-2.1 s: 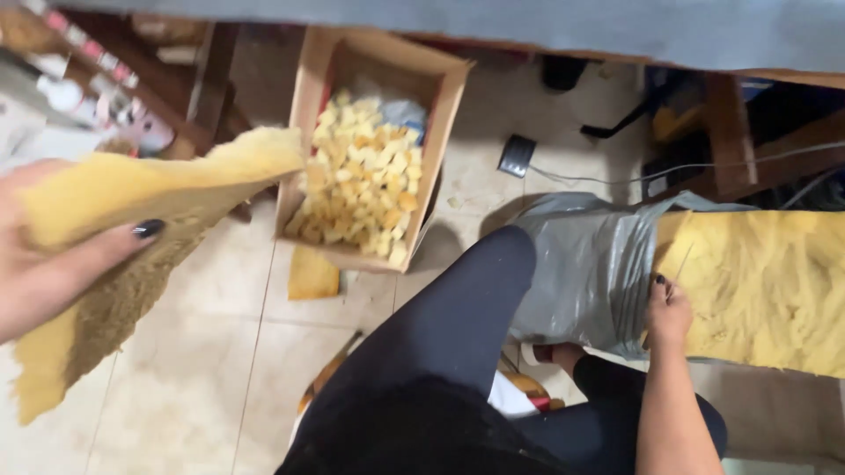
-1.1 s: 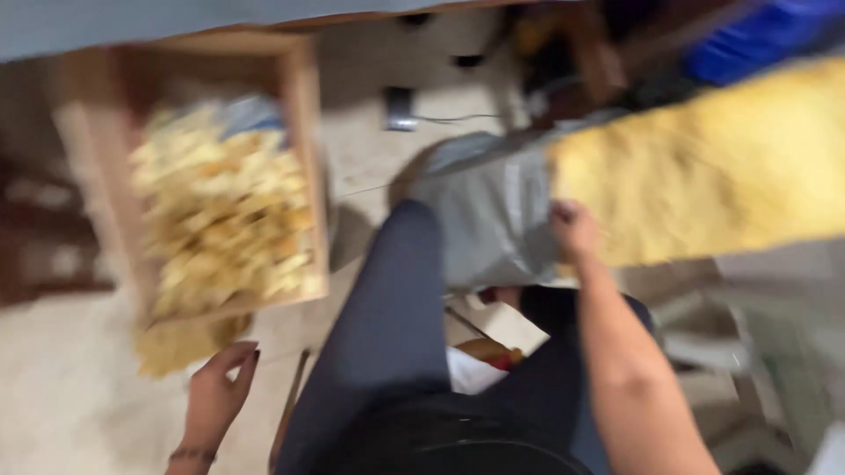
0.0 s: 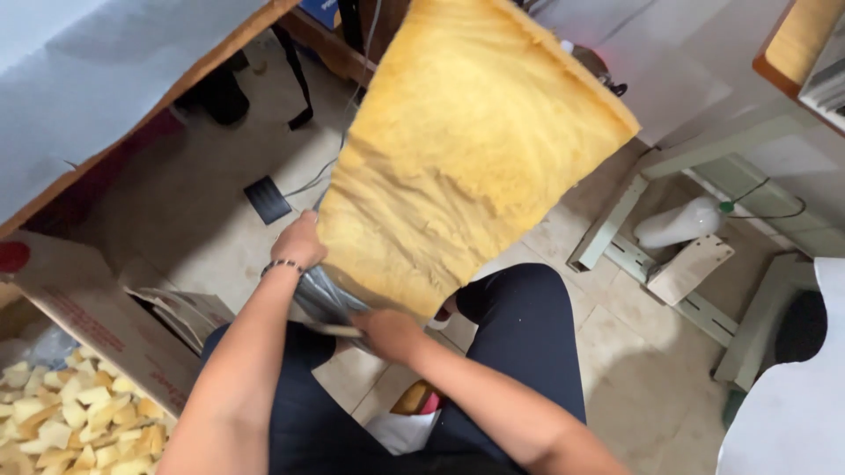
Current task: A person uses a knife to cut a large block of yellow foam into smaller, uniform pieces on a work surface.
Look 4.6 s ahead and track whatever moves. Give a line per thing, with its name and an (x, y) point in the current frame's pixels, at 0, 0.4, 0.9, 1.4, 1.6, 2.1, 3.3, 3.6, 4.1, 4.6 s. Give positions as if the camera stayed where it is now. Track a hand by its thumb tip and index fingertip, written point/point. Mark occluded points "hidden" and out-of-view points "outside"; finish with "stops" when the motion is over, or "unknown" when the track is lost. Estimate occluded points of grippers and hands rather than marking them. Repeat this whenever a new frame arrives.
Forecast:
large yellow foam block: (456, 165) (419, 180) (357, 188) (387, 174) (407, 174) (399, 199) (392, 299) (394, 311) (402, 296) (403, 283)
knife: (337, 330) (618, 225) (591, 194) (564, 164) (586, 140) (574, 175) (375, 146) (363, 200) (323, 169) (344, 185)
gray plastic bag: (321, 297) (341, 326) (345, 364) (355, 341) (342, 313) (239, 357) stops
left hand: (322, 249)/(315, 225) (286, 269)/(286, 247) (260, 260)/(225, 205) (347, 299)/(340, 290) (352, 324)/(348, 294) (314, 265)/(323, 251) (327, 178)/(304, 150) (331, 198)/(293, 157) (345, 184)/(318, 155) (339, 166)/(312, 154)
right hand: (363, 336)/(358, 332) (648, 150)/(648, 116) (484, 192)/(510, 139) (532, 147)/(547, 107) (566, 128)/(574, 100) (528, 176)/(549, 133) (502, 249)/(436, 150) (458, 256)/(406, 212) (402, 206)/(356, 165) (417, 223)/(383, 182)

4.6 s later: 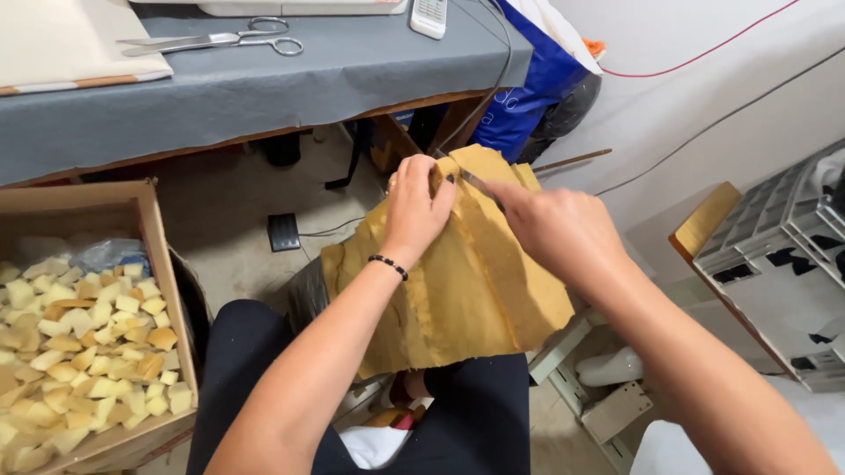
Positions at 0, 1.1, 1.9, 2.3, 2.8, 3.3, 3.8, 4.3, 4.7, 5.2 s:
large yellow foam block: (456, 270) (452, 275) (438, 248) (443, 245) (446, 248) (437, 239) (438, 227) (451, 218) (445, 222) (441, 219)
knife: (473, 181) (464, 187) (485, 198) (477, 202) (474, 201) (474, 208) (481, 219) (484, 268) (496, 246) (478, 228)
left hand: (450, 183)/(436, 171) (450, 187)/(442, 182) (426, 164)/(423, 156) (474, 188)/(439, 212) (454, 200)/(441, 220) (446, 196)/(432, 214) (434, 179)/(415, 203) (472, 200)/(418, 222) (445, 209)/(420, 241) (451, 221)/(430, 249)
right hand: (509, 209)/(489, 189) (475, 199)/(470, 191) (497, 218)/(491, 208) (484, 226)/(478, 211) (487, 219)/(482, 209) (491, 242)/(485, 227) (500, 260)/(490, 241) (499, 327)/(498, 296) (523, 302)/(515, 272) (495, 279)/(485, 247)

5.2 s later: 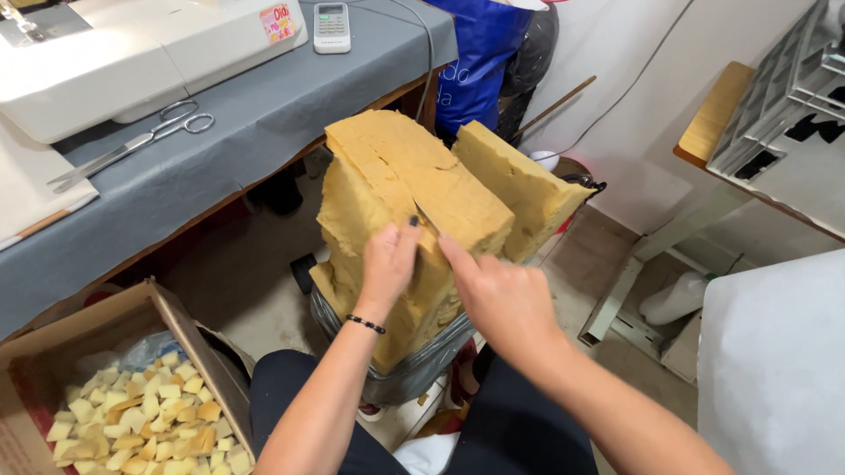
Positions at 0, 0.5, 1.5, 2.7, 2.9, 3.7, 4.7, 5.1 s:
large yellow foam block: (409, 224) (401, 223) (414, 219) (398, 211) (413, 223) (411, 259) (425, 243) (438, 237)
knife: (430, 227) (439, 235) (450, 236) (477, 315) (524, 258) (466, 169) (466, 260) (527, 318)
left hand: (418, 224)/(409, 256) (404, 210)/(397, 242) (426, 219)/(414, 245) (378, 191)/(359, 217) (408, 221)/(394, 246) (418, 239)/(400, 272) (415, 215)/(394, 248) (425, 212)/(405, 243)
right hand: (465, 270)/(443, 243) (484, 287)/(455, 257) (467, 271)/(452, 245) (500, 360)/(496, 332) (533, 296)/(530, 271) (445, 253)/(472, 205) (526, 313)/(484, 280) (582, 369)/(558, 335)

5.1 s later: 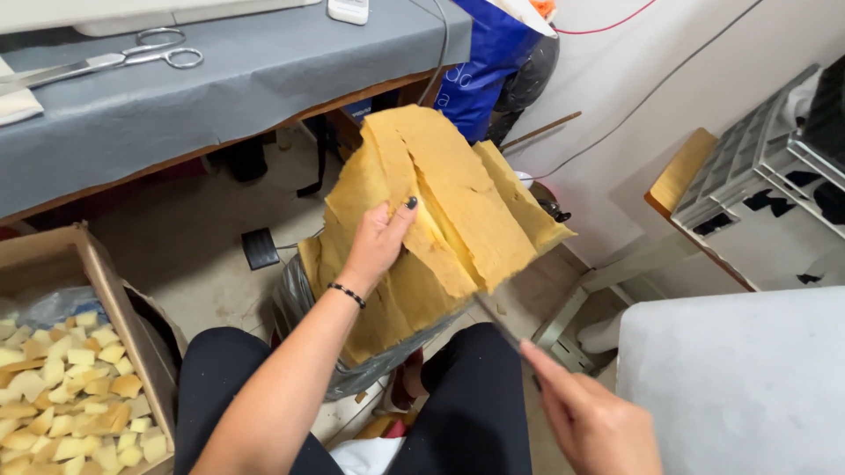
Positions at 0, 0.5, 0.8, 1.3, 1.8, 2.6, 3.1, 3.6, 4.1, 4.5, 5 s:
large yellow foam block: (422, 231) (435, 238) (416, 231) (402, 218) (424, 261) (421, 286) (426, 272) (433, 280) (432, 284) (426, 284) (447, 287)
knife: (502, 327) (452, 220) (456, 292) (475, 334) (488, 98) (482, 136) (458, 221) (472, 245) (536, 290) (430, 187) (485, 301)
left hand: (414, 203)/(387, 232) (428, 224)/(421, 254) (404, 204)/(371, 229) (378, 182)/(339, 203) (436, 255)/(440, 197) (422, 236)/(425, 263) (441, 221)/(414, 260) (454, 241)/(419, 273) (439, 251)/(426, 270) (444, 258)/(454, 250) (438, 269)/(401, 281)
right hand: (547, 385)/(531, 349) (484, 266)/(461, 236) (488, 354)/(464, 310) (517, 391)/(499, 354) (454, 181)/(486, 127) (489, 201)/(489, 160) (497, 270)/(473, 233) (515, 297)/(483, 252) (593, 351)/(562, 309) (469, 233)/(446, 203) (531, 362)/(503, 319)

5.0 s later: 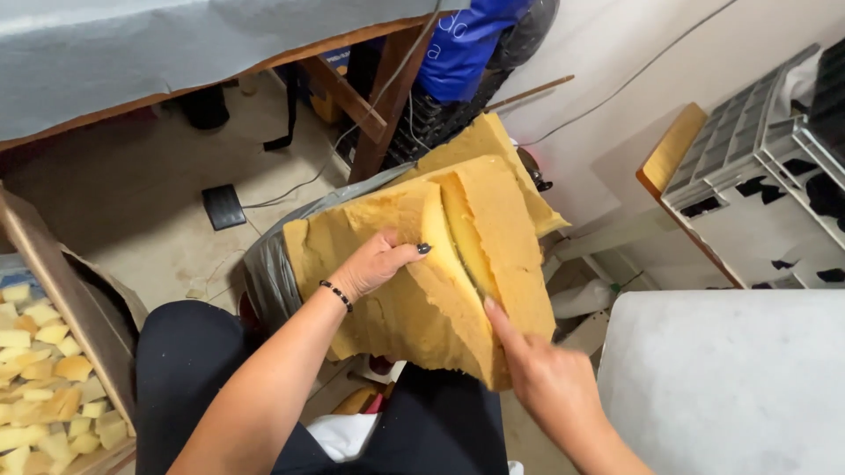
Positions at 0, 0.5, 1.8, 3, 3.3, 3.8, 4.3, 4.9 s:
large yellow foam block: (436, 270) (431, 253) (431, 239) (419, 244) (423, 255) (432, 252) (422, 224) (409, 226)
knife: (475, 286) (605, 308) (458, 199) (514, 284) (445, 161) (468, 288) (498, 359) (445, 76)
left hand: (427, 251)/(386, 262) (412, 223)/(401, 249) (415, 228)/(425, 217) (414, 224)/(406, 250) (427, 239)/(434, 260) (416, 251)/(401, 270) (394, 221)/(408, 229) (419, 231)/(401, 274)
right hand: (519, 350)/(494, 307) (637, 381)/(639, 316) (480, 254)/(463, 208) (567, 373)/(541, 323) (475, 233)/(458, 180) (494, 353)/(477, 304) (538, 428)/(518, 368) (425, 160)/(474, 122)

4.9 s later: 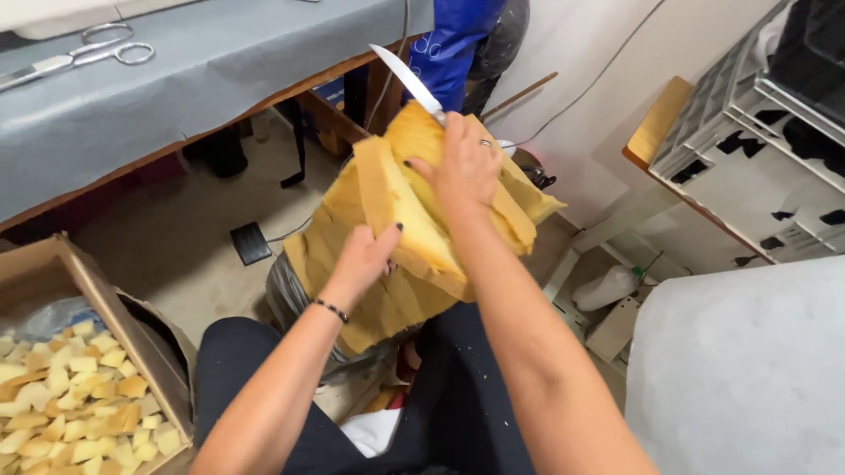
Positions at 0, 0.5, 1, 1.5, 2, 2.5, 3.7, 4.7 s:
large yellow foam block: (403, 224) (388, 239) (425, 248) (410, 242) (428, 245) (419, 238) (422, 238) (410, 213)
knife: (416, 90) (419, 109) (551, 161) (422, 194) (415, 176) (375, 154) (391, 177) (385, 148)
left hand: (410, 226)/(401, 268) (384, 296)/(376, 336) (448, 278)/(422, 309) (380, 219)/(306, 156) (401, 223)/(405, 223) (394, 219)/(398, 215) (379, 230)/(382, 219) (365, 207)/(357, 204)
right hand: (411, 165)/(448, 124) (411, 179)/(441, 150) (511, 197)/(494, 209) (396, 219)/(381, 217) (446, 215)/(436, 171) (410, 180)/(387, 163) (432, 221)/(409, 191) (407, 190)/(401, 182)

